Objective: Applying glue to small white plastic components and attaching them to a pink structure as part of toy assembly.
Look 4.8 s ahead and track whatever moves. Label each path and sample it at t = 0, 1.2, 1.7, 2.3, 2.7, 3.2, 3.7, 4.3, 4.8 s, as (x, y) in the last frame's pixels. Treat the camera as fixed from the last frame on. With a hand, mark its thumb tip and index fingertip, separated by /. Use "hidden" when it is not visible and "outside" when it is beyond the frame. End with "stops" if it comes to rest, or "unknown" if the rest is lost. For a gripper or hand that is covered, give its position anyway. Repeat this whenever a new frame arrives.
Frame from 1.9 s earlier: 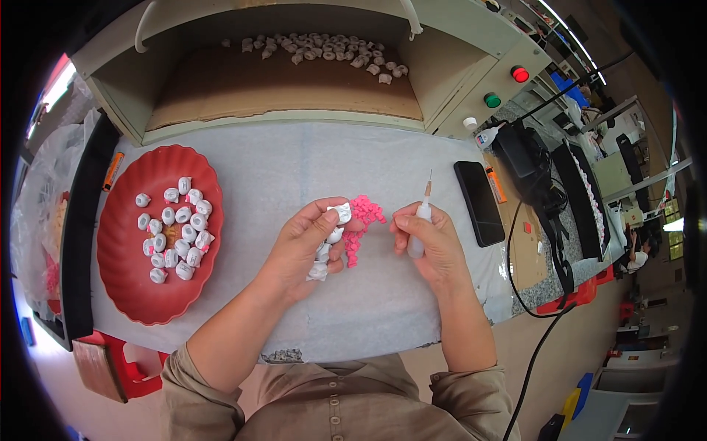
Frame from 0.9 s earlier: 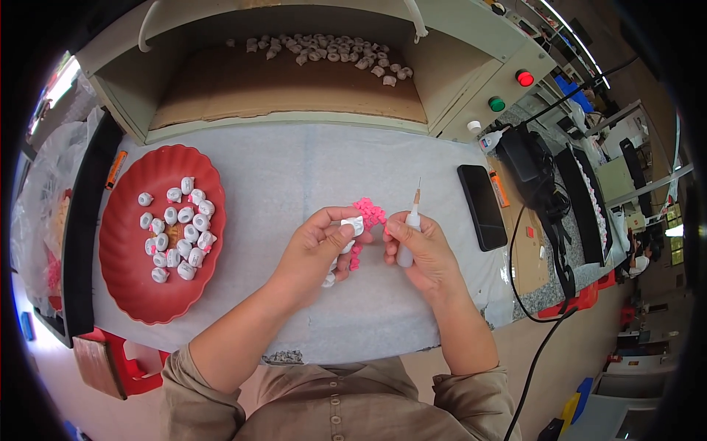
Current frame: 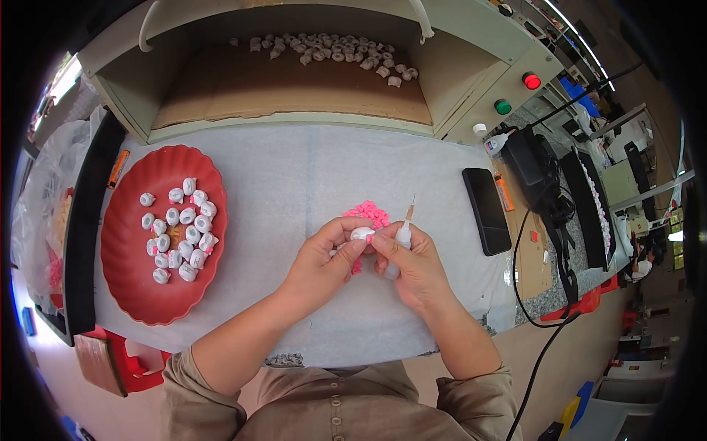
glue bottle with needle tip: (401, 245) (405, 245) (406, 243) (396, 236) (424, 223) (456, 214) hidden hidden hidden
white plastic toy component: (362, 235) (360, 237) (340, 222) hidden hidden hidden hidden hidden hidden
white plastic toy component: hidden hidden hidden (313, 222) (349, 219) (350, 217) (329, 216) stops
bunch of white plastic components: hidden (341, 253) (321, 243) (289, 258) (324, 259) (326, 258) (312, 257) stops
left hand: (364, 238)/(371, 225) (363, 243)/(372, 230) (344, 227)/(349, 210) (297, 214)/(314, 209) (335, 208)/(356, 211) (333, 207)/(355, 214) (311, 207)/(333, 213) (314, 208)/(334, 213) (318, 208)/(338, 213)
right hand: (380, 238)/(378, 237) (376, 243)/(372, 238) (386, 237)/(383, 234) (398, 231)/(393, 217) (418, 223)/(419, 210) (462, 217)/(454, 191) unknown

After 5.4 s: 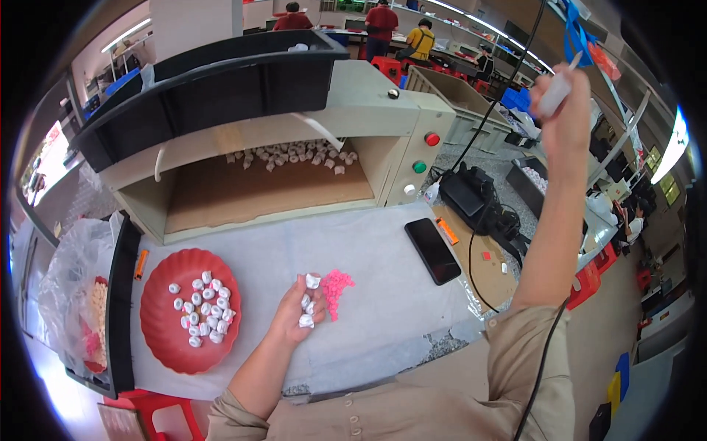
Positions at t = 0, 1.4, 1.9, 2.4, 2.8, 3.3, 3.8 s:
glue bottle with needle tip: (556, 94) (382, 284) (380, 285) (381, 288) (377, 294) (375, 299) (379, 292)
white plastic toy component: (313, 281) (329, 289) stops
left hand: (299, 275)/(316, 280) (317, 283)/(337, 278) stops
right hand: (561, 69)/(549, 68) (377, 289)/(385, 275) (374, 291)/(383, 276) (374, 294)/(383, 278) (366, 303)/(379, 284) (362, 310)/(375, 288) (369, 300)/(382, 282)

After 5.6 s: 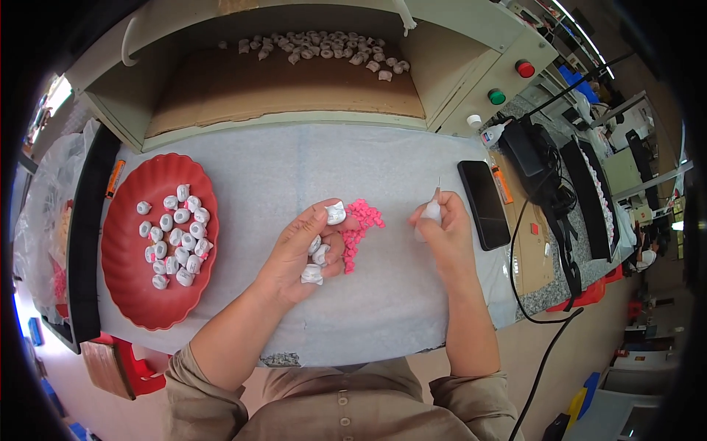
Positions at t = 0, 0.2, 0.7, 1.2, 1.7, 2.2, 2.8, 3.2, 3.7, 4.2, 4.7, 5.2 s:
glue bottle with needle tip: (431, 215) (409, 228) (403, 233) (421, 225) (408, 235) (403, 240) (401, 243) (411, 242) (407, 240) (410, 240) (400, 235) (413, 219)
white plastic toy component: (335, 213) (328, 209) (328, 208) (346, 221) (356, 234) (356, 240) (351, 238) (362, 237) (358, 235) (319, 211) hidden hidden
white plastic toy component: hidden hidden hidden hidden hidden hidden hidden hidden hidden hidden (193, 241) (333, 224)
bunch of white plastic components: (315, 261) (311, 259) (311, 258) (325, 270) (331, 285) (332, 279) (334, 271) hidden hidden hidden (204, 265) (322, 258)
tiny pink plastic piece: hidden hidden (375, 231) (381, 221) (364, 239) (361, 239) (358, 243) (372, 238) (369, 233) hidden hidden hidden
left hand: (321, 208)/(344, 207) (314, 202)/(333, 201) (314, 201)/(333, 201) (338, 218)/(356, 210) (351, 235)/(368, 226) (353, 239)/(367, 232) (355, 241)/(368, 229) (363, 244)/(378, 228) (362, 238)/(377, 227) (321, 219)/(318, 199) (195, 211)/(208, 213) (325, 199)/(342, 214)
right hand: (417, 216)/(424, 200) (389, 226)/(393, 218) (386, 234)/(386, 223) (385, 223)/(381, 216) (372, 238)/(378, 227) (368, 238)/(369, 235) (367, 242)/(365, 235) (376, 242)/(376, 235) (375, 236)/(375, 232) (380, 230)/(385, 222) (396, 226)/(392, 212) (416, 220)/(413, 203)

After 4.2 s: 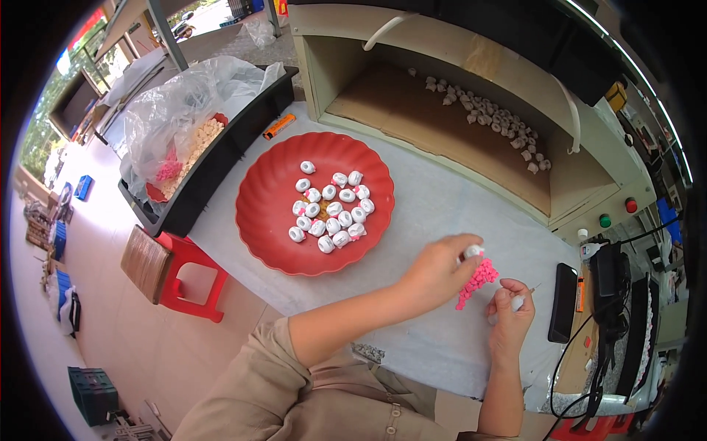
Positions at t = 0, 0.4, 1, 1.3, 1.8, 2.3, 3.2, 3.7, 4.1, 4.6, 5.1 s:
glue bottle with needle tip: (514, 304) (507, 298) (523, 290) (535, 291) (539, 306) (529, 311) (523, 314) (514, 319) (514, 320) (526, 311) (528, 311)
white plastic toy component: hidden (373, 221) (470, 267) (473, 287) (476, 276) stops
bunch of white plastic components: hidden (370, 244) (450, 288) (453, 301) stops
left hand: (473, 259)/(474, 244) (391, 201)/(397, 208) (474, 246)/(477, 263) (482, 264)/(482, 282) (476, 263)/(487, 274) (478, 269)/(489, 272) stops
right hand: (498, 288)/(502, 284) (508, 290)/(509, 279) (526, 291)/(527, 279) (537, 290)/(536, 280) (534, 304)/(544, 296) (520, 309)/(534, 302) (511, 311)/(529, 303) (493, 315)/(523, 308) (492, 315)/(522, 309) (518, 308)/(532, 302) (519, 306)/(533, 302)

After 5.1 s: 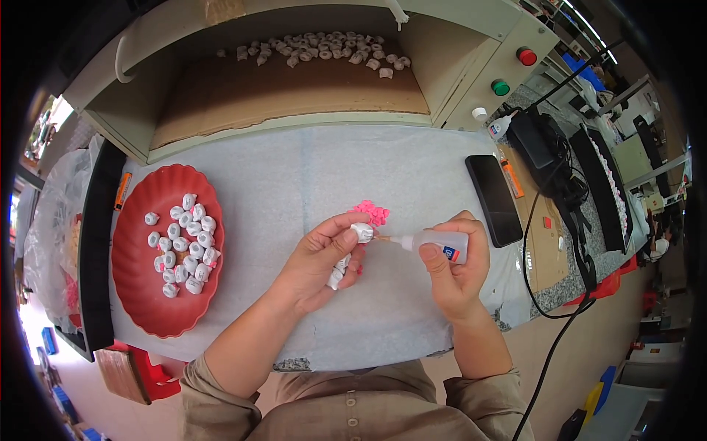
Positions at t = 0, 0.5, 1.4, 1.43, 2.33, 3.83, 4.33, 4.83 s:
glue bottle with needle tip: (436, 245) (437, 245) (410, 217) (409, 217) (426, 216) (398, 236) stops
white plastic toy component: (361, 232) (358, 231) (322, 197) (322, 198) (338, 209) (356, 229) stops
bunch of white plastic components: (339, 271) (336, 270) (314, 241) (313, 241) (324, 253) (342, 278) (342, 246) (338, 247)
tiny pink plastic piece: hidden hidden hidden hidden (396, 215) (365, 231) stops
left hand: (354, 229)/(369, 218) (351, 228)/(368, 218) (309, 195)/(322, 186) (310, 195)/(323, 185) (326, 205)/(339, 195) (360, 231)/(363, 222) stops
right hand: (420, 245)/(438, 230) (421, 246)/(440, 230) (394, 219)/(396, 212) (392, 220)/(395, 212) (401, 213)/(399, 208) (374, 235)/(369, 225) (375, 237)/(372, 226) (378, 232)/(374, 221)

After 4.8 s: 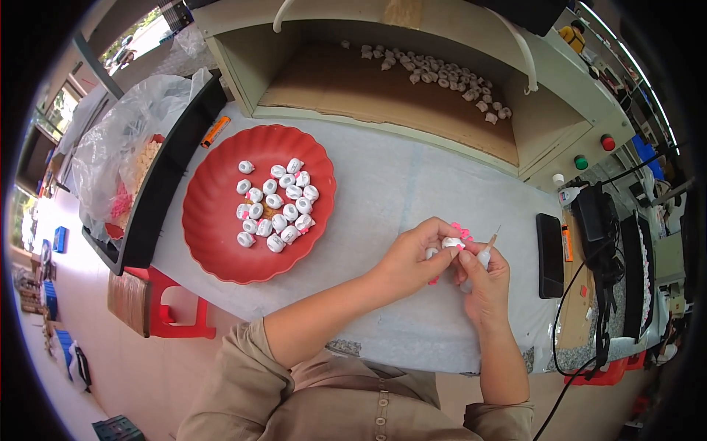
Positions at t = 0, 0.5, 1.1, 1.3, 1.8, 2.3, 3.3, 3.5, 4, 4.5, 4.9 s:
glue bottle with needle tip: (482, 260) (481, 256) (506, 249) (513, 251) (520, 271) (512, 269) (502, 281) (495, 287) (498, 288) (507, 274) (508, 274)
white plastic toy component: hidden (391, 236) (434, 246) (442, 240) (449, 245) stops
bunch of white plastic components: (431, 254) (377, 255) (414, 267) (415, 269) (420, 276) stops
left hand: (456, 250)/(458, 242) (403, 188)/(419, 207) (436, 223)/(452, 232) (439, 221)/(457, 233) (442, 228)/(461, 242) (447, 233)/(464, 243) stops
right hand: (464, 252)/(462, 243) (484, 247)/(482, 234) (513, 244)/(508, 239) (512, 247)/(515, 236) (513, 271)/(524, 258) (504, 269)/(518, 258) (480, 282)/(510, 267) (466, 287)/(504, 274) (470, 286)/(506, 274) (497, 272)/(514, 264) (498, 272)/(514, 264)

